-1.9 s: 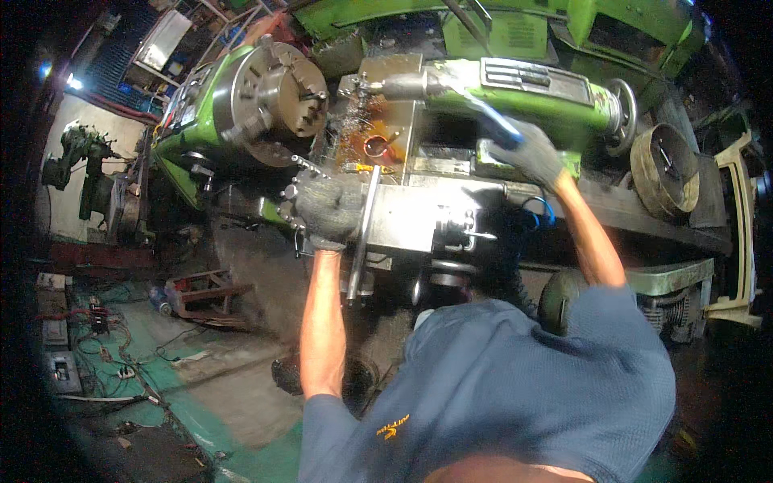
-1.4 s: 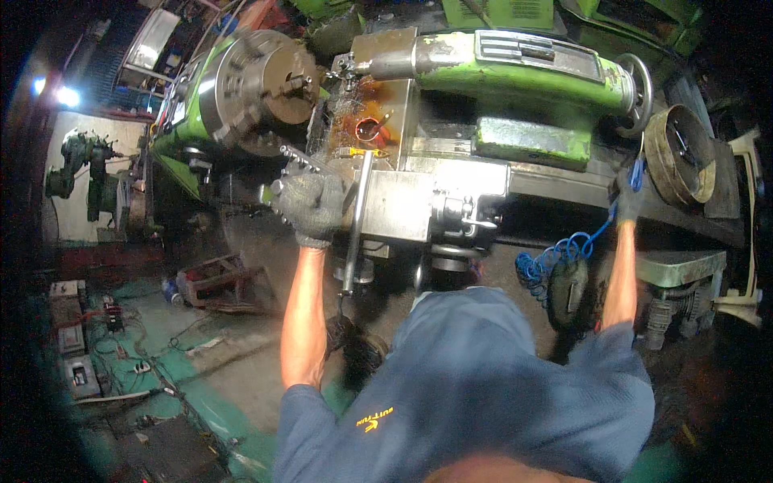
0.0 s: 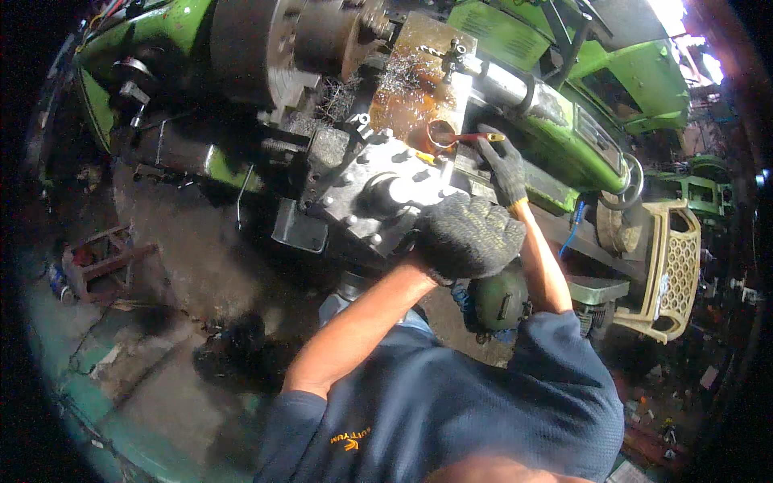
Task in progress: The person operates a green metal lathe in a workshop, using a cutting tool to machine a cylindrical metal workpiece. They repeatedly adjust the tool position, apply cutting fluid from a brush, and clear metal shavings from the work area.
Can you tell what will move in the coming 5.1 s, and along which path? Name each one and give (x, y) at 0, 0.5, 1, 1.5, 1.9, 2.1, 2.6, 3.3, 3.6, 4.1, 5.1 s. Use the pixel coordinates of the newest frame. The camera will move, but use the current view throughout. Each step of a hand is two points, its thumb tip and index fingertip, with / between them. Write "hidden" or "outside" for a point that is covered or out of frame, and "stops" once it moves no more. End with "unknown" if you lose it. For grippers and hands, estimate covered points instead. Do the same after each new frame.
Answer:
red and yellow handled brush: (476, 138) (455, 138) (486, 99) (475, 61) (481, 118) (469, 131) (477, 127) stops
green lathe tailstock: (577, 145) (577, 145) (577, 145) (577, 145) (577, 145) (577, 145) (577, 145) (563, 161) (558, 164) (557, 160) (550, 129)
thin bent metal control lever: (242, 197) (242, 197) (242, 197) (242, 197) (242, 197) (245, 188) (235, 175) hidden hidden hidden hidden
left hand: (504, 239)/(504, 233) (510, 240)/(506, 234) (510, 246)/(506, 243) (508, 247)/(504, 241) (328, 235)/(326, 226) (252, 209)/(237, 204) (231, 198)/(230, 197) (347, 228)/(347, 204) (363, 226)/(361, 202) (379, 238)/(377, 210) (407, 237)/(408, 188)
right hand: (484, 144)/(484, 138) (465, 151)/(464, 137) (495, 106)/(489, 102) (486, 65)/(486, 60) (505, 122)/(506, 116) (487, 138)/(493, 134) (547, 224)/(544, 227) (579, 202)/(574, 208) (571, 206)/(567, 211) (567, 212)/(563, 217) (564, 191)/(565, 193)

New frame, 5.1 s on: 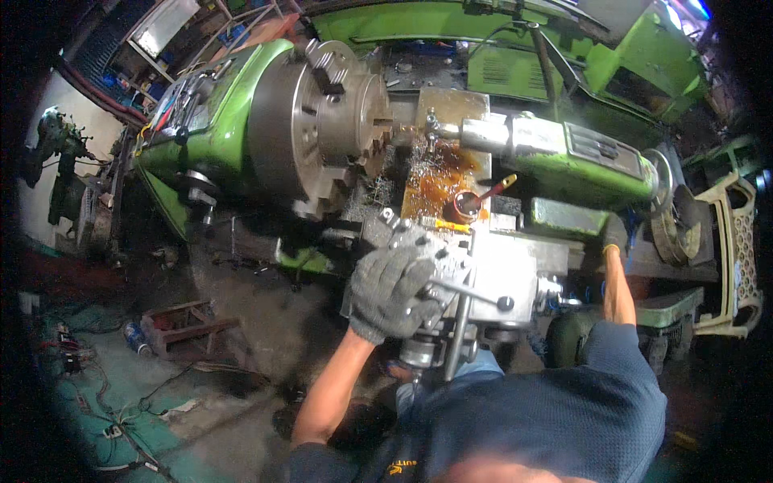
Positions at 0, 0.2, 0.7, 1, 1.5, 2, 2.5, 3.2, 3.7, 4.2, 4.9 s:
left hand: (439, 302)/(430, 262) (398, 323)/(389, 296) (328, 413)/(325, 410) (319, 417)/(318, 414) (272, 347)/(270, 344) (229, 197)/(231, 186) (239, 101)/(235, 100) (234, 91)/(233, 88) (239, 93)/(239, 89) stops
right hand: (609, 219)/(610, 220) (588, 239)/(589, 227) (514, 264)/(501, 251) (522, 283)/(514, 256) (523, 276)/(532, 267) (524, 276)/(528, 272) (524, 272)/(529, 270) (527, 269)/(539, 271) stops

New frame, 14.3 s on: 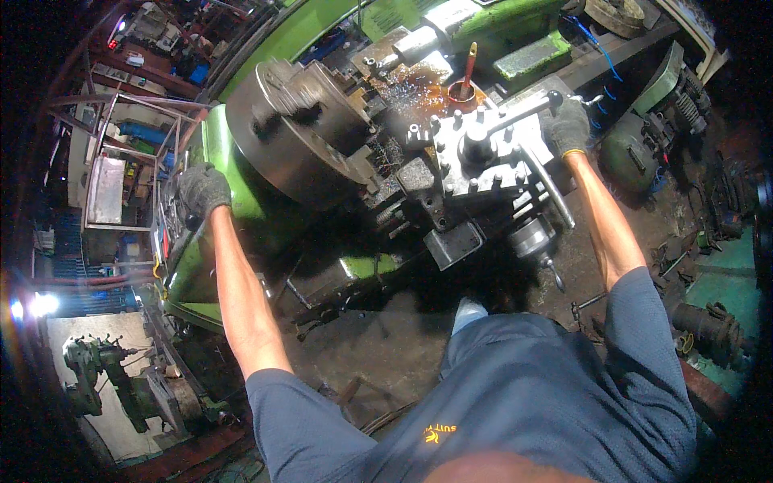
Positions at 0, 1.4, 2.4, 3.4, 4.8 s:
left hand: (212, 168)/(207, 167) (211, 170)/(210, 167) (210, 170)/(209, 167) (222, 183)/(221, 177) (381, 281)/(384, 286)

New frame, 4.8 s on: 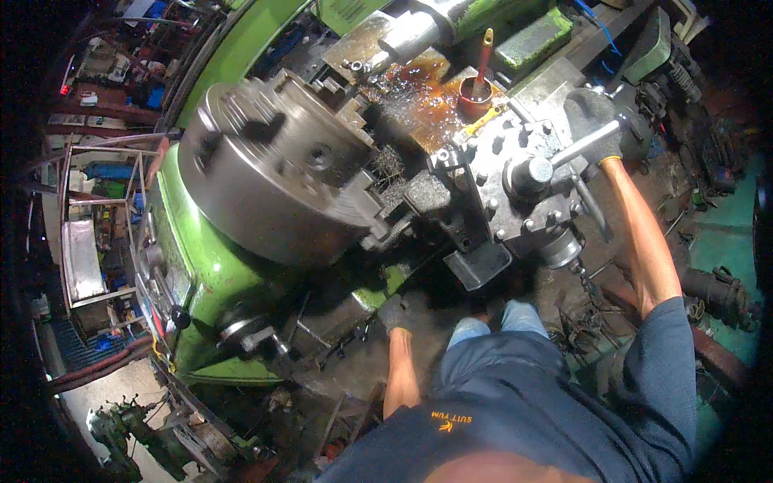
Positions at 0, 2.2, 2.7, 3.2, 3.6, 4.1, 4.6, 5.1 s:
thin bent metal control lever: (388, 285) (405, 278) (454, 305) stops
left hand: (395, 294)/(400, 299) (434, 274)/(432, 272) (542, 120)/(525, 119) (525, 113)/(513, 138) (524, 117)/(508, 138) stops
right hand: (572, 104)/(575, 98) (574, 106)/(572, 99) (555, 109)/(562, 104) stops

